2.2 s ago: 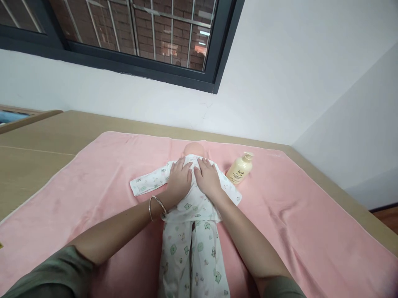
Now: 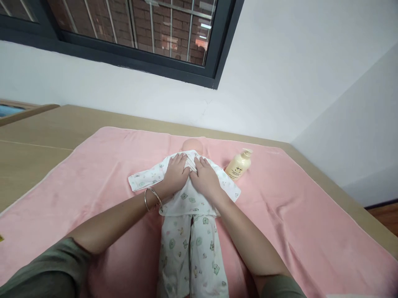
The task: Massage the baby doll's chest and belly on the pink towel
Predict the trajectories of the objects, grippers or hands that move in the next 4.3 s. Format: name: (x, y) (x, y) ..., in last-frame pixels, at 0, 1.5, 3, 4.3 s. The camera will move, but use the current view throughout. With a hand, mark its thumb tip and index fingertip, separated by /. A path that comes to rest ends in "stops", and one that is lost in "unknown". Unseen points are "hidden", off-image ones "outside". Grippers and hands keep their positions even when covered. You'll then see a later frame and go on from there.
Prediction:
left hand: (187, 166)/(187, 156) (185, 160)/(190, 157) (188, 158)/(191, 159) (190, 170)/(189, 165)

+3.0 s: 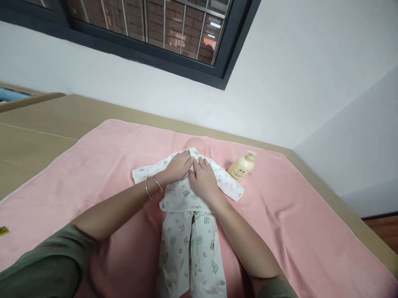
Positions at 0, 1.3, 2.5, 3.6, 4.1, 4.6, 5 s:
left hand: (192, 156)/(194, 158) (194, 169)/(193, 163) (197, 172)/(198, 165) (182, 145)/(184, 137) (188, 151)/(191, 144) (231, 137)/(237, 144) (235, 140)/(251, 147)
right hand: (191, 168)/(193, 157) (199, 162)/(199, 157) (201, 160)/(202, 154) (192, 166)/(194, 154) (190, 169)/(189, 157) (246, 151)/(250, 141) (242, 151)/(239, 148)

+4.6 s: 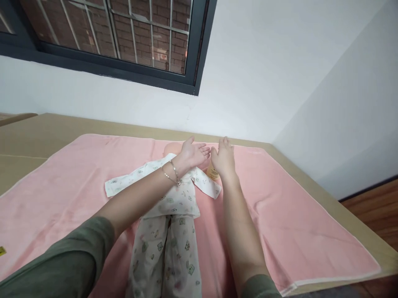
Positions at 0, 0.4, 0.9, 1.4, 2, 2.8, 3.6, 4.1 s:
left hand: (199, 136)/(209, 143) (205, 139)/(221, 144) (169, 138)/(191, 138) (150, 139)/(176, 138) (167, 151)/(176, 144) (163, 162)/(168, 156) (165, 163)/(170, 159) (167, 164)/(171, 158)
right hand: (215, 148)/(219, 139) (212, 148)/(212, 147) (156, 167)/(170, 144) (153, 161)/(157, 130) (167, 156)/(170, 141) (168, 167)/(176, 157) (171, 164)/(176, 156) (168, 167)/(172, 158)

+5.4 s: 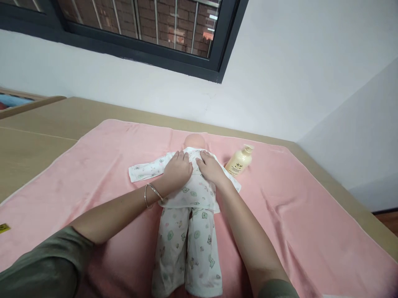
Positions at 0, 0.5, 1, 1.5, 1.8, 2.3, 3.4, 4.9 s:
left hand: (190, 163)/(189, 155) (187, 157)/(187, 158) (190, 161)/(188, 153) (189, 159)/(187, 157) (189, 164)/(189, 163) (191, 166)/(191, 161) (189, 154)/(187, 154) (187, 156)/(188, 149)
right hand: (196, 158)/(198, 152) (196, 163)/(194, 156) (196, 159)/(198, 150) (197, 161)/(194, 157) (197, 158)/(202, 153) (198, 157)/(200, 153) (193, 160)/(197, 154) (203, 152)/(207, 144)

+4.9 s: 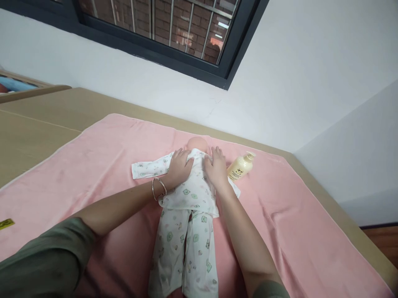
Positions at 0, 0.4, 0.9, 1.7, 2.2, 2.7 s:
left hand: (191, 158)/(192, 151) (190, 158)/(192, 151) (192, 159)/(193, 153) (231, 138)/(241, 147) (234, 143)/(248, 149) (213, 142)/(238, 147)
right hand: (207, 155)/(210, 147) (199, 158)/(202, 147) (199, 161)/(199, 149) (253, 147)/(254, 139) (246, 151)/(243, 150) (206, 165)/(220, 138)

